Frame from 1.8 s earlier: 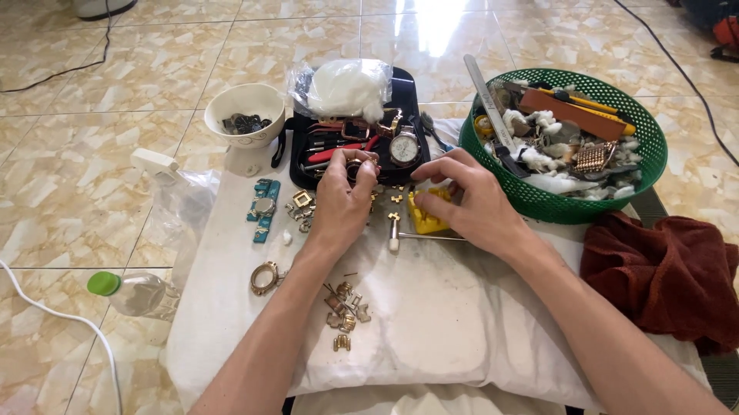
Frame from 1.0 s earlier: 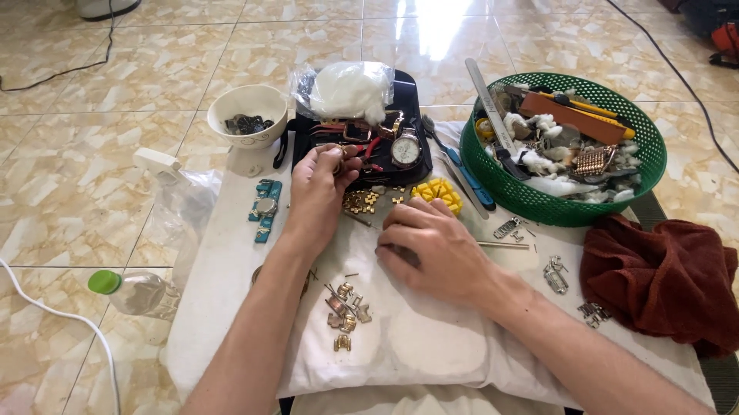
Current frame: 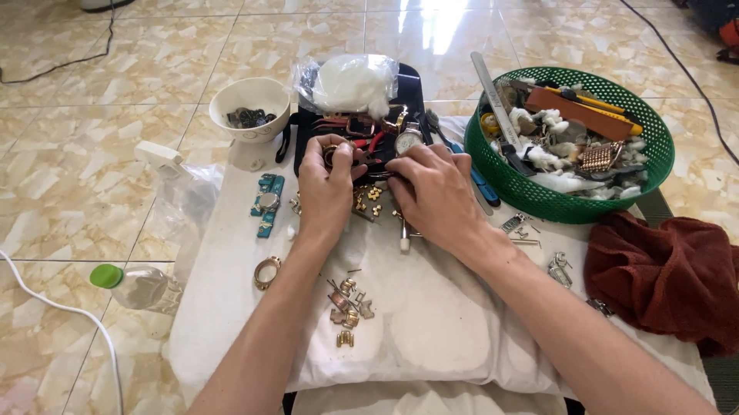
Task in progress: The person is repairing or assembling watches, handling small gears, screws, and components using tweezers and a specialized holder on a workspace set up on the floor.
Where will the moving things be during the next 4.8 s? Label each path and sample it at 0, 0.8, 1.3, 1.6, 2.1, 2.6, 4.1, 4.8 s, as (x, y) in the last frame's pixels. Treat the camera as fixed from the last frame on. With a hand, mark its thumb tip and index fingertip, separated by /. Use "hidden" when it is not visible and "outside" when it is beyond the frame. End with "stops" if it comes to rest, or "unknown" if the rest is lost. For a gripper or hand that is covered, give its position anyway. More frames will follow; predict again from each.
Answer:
gold watch with blue dial: (334, 156) (342, 159) (350, 157) (404, 183) (421, 184) stops
left hand: (346, 147)/(347, 145) (356, 153)/(357, 150) (364, 156)/(365, 151) (415, 187)/(417, 179) (427, 186)/(431, 180) stops
right hand: (386, 180)/(382, 170) (389, 180)/(386, 176) (402, 165)/(406, 160) (441, 179)/(445, 172) (449, 168)/(441, 160) (442, 176)/(442, 150) (441, 177)/(435, 163) (435, 179)/(436, 163)

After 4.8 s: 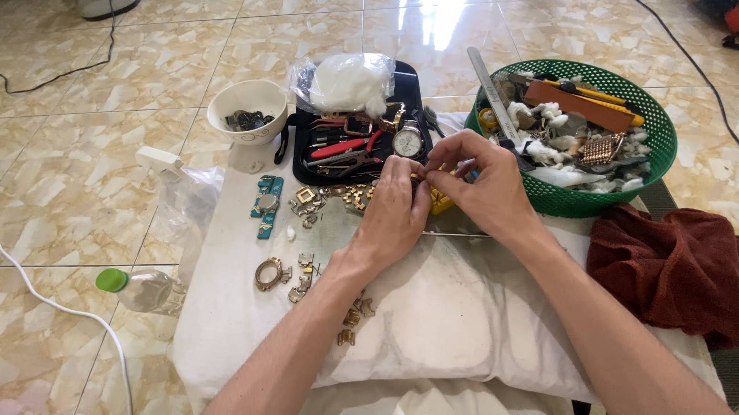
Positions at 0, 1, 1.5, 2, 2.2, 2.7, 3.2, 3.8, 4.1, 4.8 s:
small watchmaker's hammer: (450, 234) (450, 234) (450, 234) (450, 234) (450, 234) (450, 234) (450, 234) (450, 234) (446, 236) (467, 176)
left hand: (423, 187)/(425, 178) (420, 186)/(425, 174) (420, 190)/(425, 173) (416, 193)/(419, 169) (421, 183)/(416, 159) (415, 175)/(421, 157) (411, 186)/(411, 168) stops
right hand: (430, 176)/(431, 160) (435, 183)/(429, 167) (433, 186)/(425, 174) (433, 191)/(428, 174) (438, 185)/(433, 167) (437, 177)/(432, 163) (428, 177)/(422, 167) (438, 173)/(426, 161) (450, 241)/(452, 233) (488, 178)/(482, 180)

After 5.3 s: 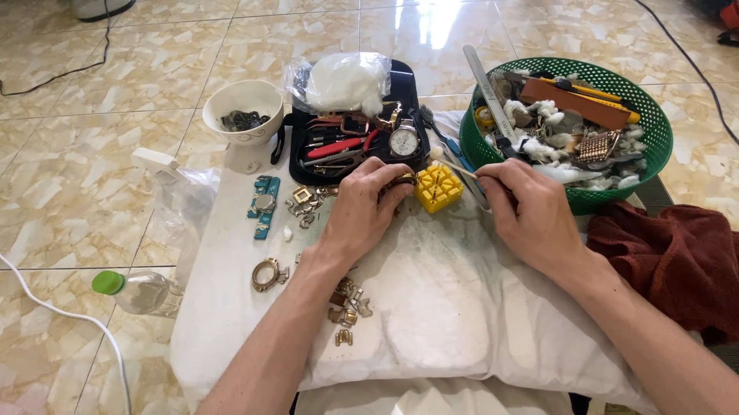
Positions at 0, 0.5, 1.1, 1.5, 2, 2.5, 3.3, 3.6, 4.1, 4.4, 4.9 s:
gold watch with blue dial: (405, 179) (405, 179) (405, 181) (406, 179) (407, 179) (407, 178) (421, 179) (413, 177) (418, 179) (416, 180) (410, 202)
small watchmaker's hammer: (464, 172) (463, 173) (460, 181) (463, 175) (462, 174) (466, 161) hidden hidden (448, 153) (447, 152) (459, 208)
left hand: (413, 187)/(415, 174) (412, 187)/(414, 174) (413, 186)/(415, 175) (415, 186)/(415, 174) (414, 186)/(416, 174) (414, 187)/(414, 173) (427, 183)/(423, 165) (419, 186)/(413, 168) (429, 188)/(414, 169) (401, 176)/(404, 171) (384, 158)/(389, 156)
right hand: (486, 174)/(474, 174) (481, 178)/(474, 173) (478, 183)/(471, 180) (483, 176)/(477, 176) (478, 174)/(474, 175) (486, 171)/(475, 164) (442, 178)/(429, 155) (439, 180)/(433, 162) (438, 178)/(449, 166) (441, 177)/(447, 167) (431, 183)/(426, 174)

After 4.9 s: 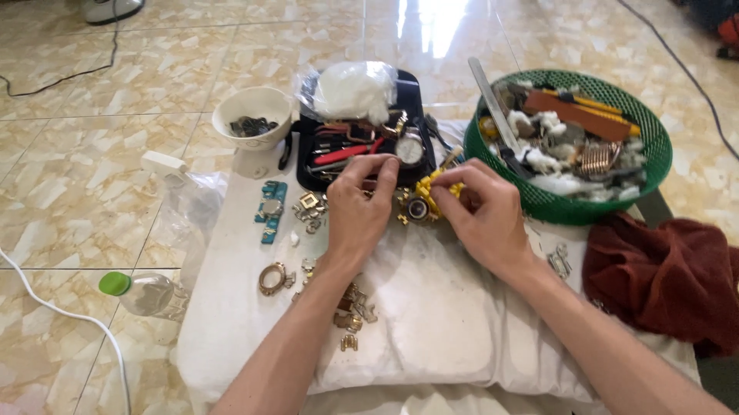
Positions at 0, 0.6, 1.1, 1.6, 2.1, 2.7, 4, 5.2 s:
gold watch with blue dial: (417, 207) (340, 213) (254, 218) stops
clear spray bottle with white trigger: (182, 193) (182, 193) (182, 193) (163, 177) (163, 187) (161, 183) (141, 179) outside
left hand: (392, 164)/(396, 161) (269, 164)/(262, 144) (195, 186)/(131, 152) (197, 184)/(139, 152) (190, 197)/(155, 155) (194, 199)/(158, 155) (201, 200)/(163, 152) (141, 186)/(156, 179)
right hand: (438, 189)/(433, 180) (321, 206)/(301, 201) (186, 171)/(195, 165) (205, 155)/(221, 176) (217, 168)/(208, 190) (229, 171)/(213, 181) (238, 166)/(220, 173) (178, 162)/(150, 177)

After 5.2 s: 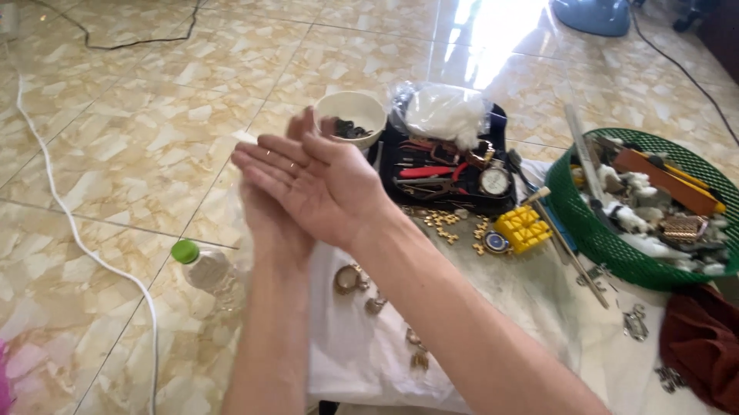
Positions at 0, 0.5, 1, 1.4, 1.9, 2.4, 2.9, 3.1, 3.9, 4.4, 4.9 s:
left hand: (247, 144)/(259, 140) (295, 155)/(349, 109) (404, 165)/(435, 151) (461, 192)/(417, 146) (428, 166)/(477, 136) (472, 150)/(533, 147) (528, 169)/(581, 182) (527, 166)/(586, 164) (619, 179)/(604, 151) (625, 211)/(610, 169) (568, 185)/(577, 165)
right hand: (304, 133)/(265, 139) (332, 225)/(323, 160) (385, 197)/(371, 156) (430, 135)/(402, 132) (498, 184)/(471, 172) (532, 194)/(487, 195) (568, 219)/(534, 215) (560, 255)/(525, 231) (610, 255)/(568, 228) (600, 235)/(554, 230) (600, 218)/(549, 225)

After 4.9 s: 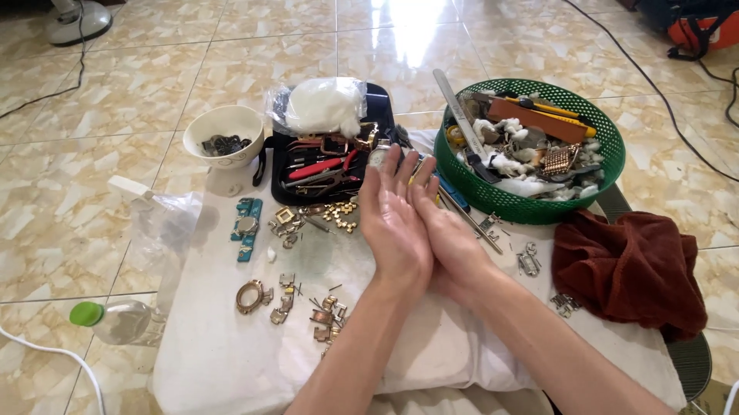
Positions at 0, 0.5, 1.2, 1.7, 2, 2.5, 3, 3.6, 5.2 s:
dark red cloth: (627, 271) (627, 271) (627, 271) (627, 271) (627, 271) (627, 271) (627, 271) (627, 271) (614, 249)
left hand: (367, 169)/(394, 144) (334, 170)/(379, 150) (335, 150)/(380, 122) (363, 159)/(396, 131) (348, 168)/(404, 138) (339, 161)/(402, 134) (335, 158)/(393, 131) (385, 177)/(410, 166) (566, 201)/(563, 191)
right hand: (421, 186)/(397, 204) (395, 193)/(391, 226) (396, 166)/(384, 199) (404, 169)/(394, 196) (398, 206)/(399, 192) (397, 213)/(382, 202) (396, 194)/(380, 201) (407, 218)/(389, 171) (425, 242)/(419, 213)

